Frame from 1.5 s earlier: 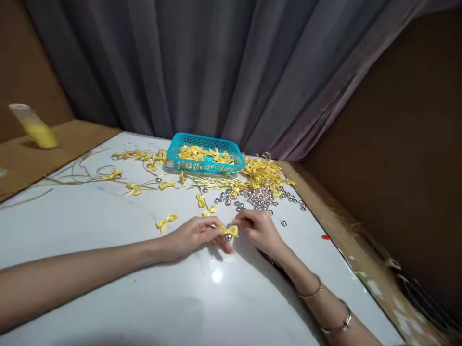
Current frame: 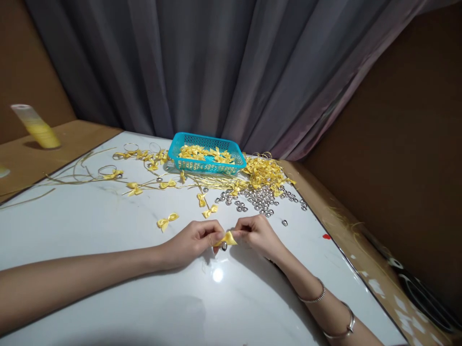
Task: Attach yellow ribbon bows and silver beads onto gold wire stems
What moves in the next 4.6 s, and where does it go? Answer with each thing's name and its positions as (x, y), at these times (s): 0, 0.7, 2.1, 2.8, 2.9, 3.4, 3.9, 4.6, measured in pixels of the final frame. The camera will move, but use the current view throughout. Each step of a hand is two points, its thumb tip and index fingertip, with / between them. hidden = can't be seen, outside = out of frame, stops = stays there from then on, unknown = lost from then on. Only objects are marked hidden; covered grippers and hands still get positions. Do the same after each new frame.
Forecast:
yellow ribbon bow with silver bead: (226, 239) (225, 235) (217, 230) (214, 225) stops
gold wire stem: hidden hidden hidden (205, 170) (203, 167) (209, 182) (210, 194) (224, 228)
left hand: (226, 233)/(219, 246) (224, 231)/(222, 245) (218, 233)/(223, 225) (79, 59)/(72, 52) (77, 61)/(69, 54) (190, 200)/(215, 197) (214, 203)/(213, 205) (214, 227)/(209, 240)
right hand: (235, 233)/(236, 240) (219, 239)/(225, 244) (210, 183)/(208, 186) (206, 167)/(209, 170) (207, 163)/(209, 165) (215, 168)/(211, 170) (215, 201)/(212, 201) (234, 226)/(225, 222)

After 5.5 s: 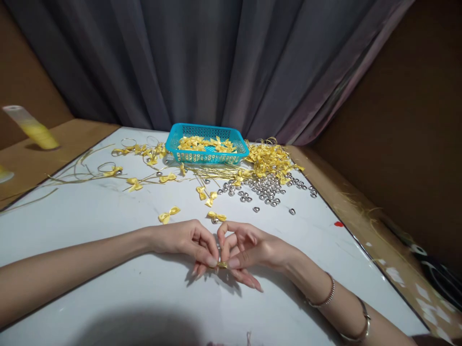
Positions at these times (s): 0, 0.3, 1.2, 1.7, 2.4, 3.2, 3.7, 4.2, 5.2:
gold wire stem: (222, 264) (221, 266) (218, 257) (221, 262) (220, 263) (223, 255) (222, 253) (225, 227) (227, 217)
yellow ribbon bow: (211, 199) (211, 199) (211, 199) (211, 199) (211, 199) (211, 199) (211, 199) (213, 197) (222, 213)
left hand: (216, 265)/(216, 268) (218, 261)/(217, 266) (220, 254)/(215, 262) (218, 259)/(212, 267) (219, 262)/(213, 274) (220, 255)/(218, 262) (220, 249)/(223, 261) (216, 203)/(218, 211) (225, 214)/(223, 219)
right hand: (231, 271)/(223, 248) (229, 275)/(223, 252) (220, 259)/(220, 272) (220, 270)/(221, 279) (218, 271)/(220, 281) (223, 259)/(218, 268) (225, 255)/(222, 261) (233, 229)/(227, 240) (233, 213)/(228, 225)

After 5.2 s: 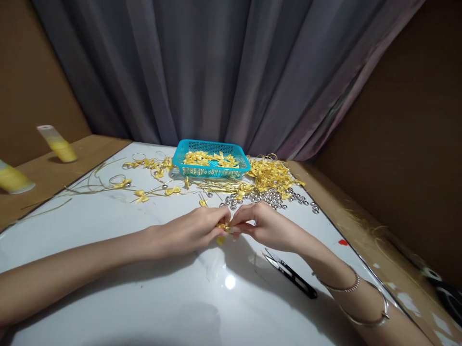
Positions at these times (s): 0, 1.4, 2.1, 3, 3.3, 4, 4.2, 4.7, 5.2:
gold wire stem: (228, 231) (238, 239) (236, 237) (231, 225) (229, 226) (230, 229) (230, 229) (230, 227) (232, 233)
yellow ribbon bow: (224, 227) (235, 228) (239, 224) (235, 212) (234, 214) (228, 218) (229, 220) (226, 219) (230, 226)
left hand: (227, 228)/(224, 233) (234, 228)/(233, 227) (238, 224)/(225, 237) (233, 212)/(230, 224) (230, 214)/(230, 227) (224, 219)/(220, 233) (226, 222)/(223, 236) (223, 219)/(217, 234) (226, 225)/(222, 238)
right hand: (234, 227)/(229, 239) (232, 233)/(238, 231) (236, 229)/(240, 225) (236, 220)/(238, 232) (234, 221)/(233, 231) (234, 228)/(232, 230) (234, 230)/(230, 231) (261, 219)/(256, 216) (309, 181)/(304, 181)

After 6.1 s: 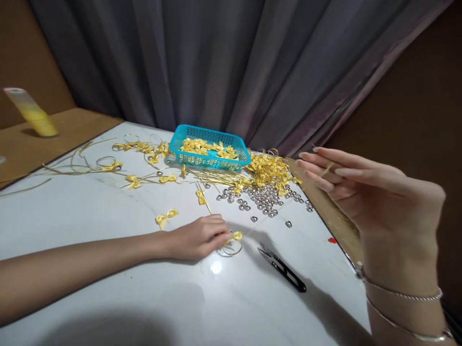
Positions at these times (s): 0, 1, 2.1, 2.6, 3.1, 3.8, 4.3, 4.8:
gold wire stem: (231, 248) (232, 244) (231, 243) (233, 238) (231, 232) (233, 230) stops
yellow ribbon bow: (236, 236) (236, 236) (235, 234) (234, 229) (233, 223) (233, 222) (232, 219) (231, 218)
left hand: (229, 235)/(220, 248) (229, 241)/(223, 251) (226, 236)/(221, 248) (227, 233)/(223, 244) (226, 227)/(225, 236) (226, 227)/(224, 237) (224, 225)/(225, 234) (224, 223)/(223, 232)
right hand: (336, 165)/(324, 150) (254, 234)/(249, 245) (258, 234)/(252, 239) (236, 215)/(231, 212) (235, 232)/(229, 247) (239, 239)/(246, 260) (274, 255)/(259, 264) (303, 284)/(282, 284)

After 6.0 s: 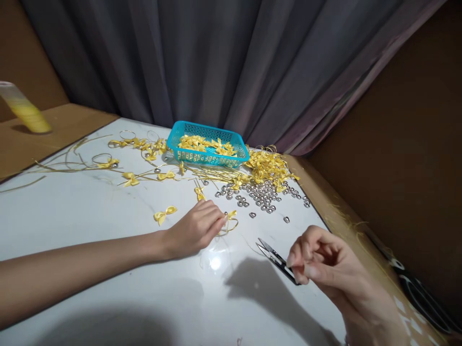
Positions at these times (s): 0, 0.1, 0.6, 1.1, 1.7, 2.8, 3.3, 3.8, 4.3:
gold wire stem: (230, 225) (230, 225) (228, 218) (231, 221) (231, 239) (231, 252) (233, 254) (233, 241) (232, 235)
yellow ribbon bow: (230, 215) (230, 215) (227, 209) (228, 210) (232, 229) (228, 243) (230, 244) (232, 234) (231, 230)
left hand: (224, 220)/(222, 229) (224, 219)/(221, 229) (221, 211)/(217, 223) (222, 211)/(219, 224) (231, 224)/(223, 239) (231, 238)/(220, 251) (229, 240)/(221, 253) (229, 228)/(221, 243) (227, 230)/(222, 243)
right hand: (303, 270)/(307, 257) (298, 274)/(298, 254) (339, 298)/(336, 289) (269, 239)/(264, 228) (243, 236)/(237, 227) (243, 244)/(229, 243) (247, 242)/(240, 245) (248, 239)/(242, 241) (243, 234)/(237, 231)

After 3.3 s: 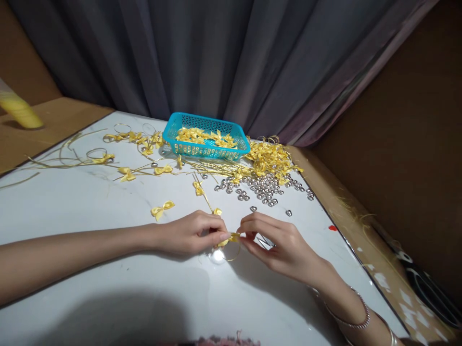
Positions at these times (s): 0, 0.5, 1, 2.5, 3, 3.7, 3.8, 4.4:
gold wire stem: (231, 250) (231, 236) (230, 230) (222, 201) (224, 200) (237, 226) stops
yellow ribbon bow: (229, 239) (230, 229) (229, 224) (217, 196) (219, 195) (231, 217) stops
left hand: (228, 236)/(219, 248) (228, 223)/(219, 238) (225, 225)/(220, 239) (213, 195)/(212, 209) (216, 193)/(213, 208) (228, 212)/(223, 227) stops
right hand: (246, 237)/(239, 241) (247, 235)/(241, 237) (241, 229)/(235, 226) (256, 225)/(254, 230) (256, 335)/outside (250, 230)/(243, 238) (251, 232)/(245, 240) (249, 233)/(244, 245)

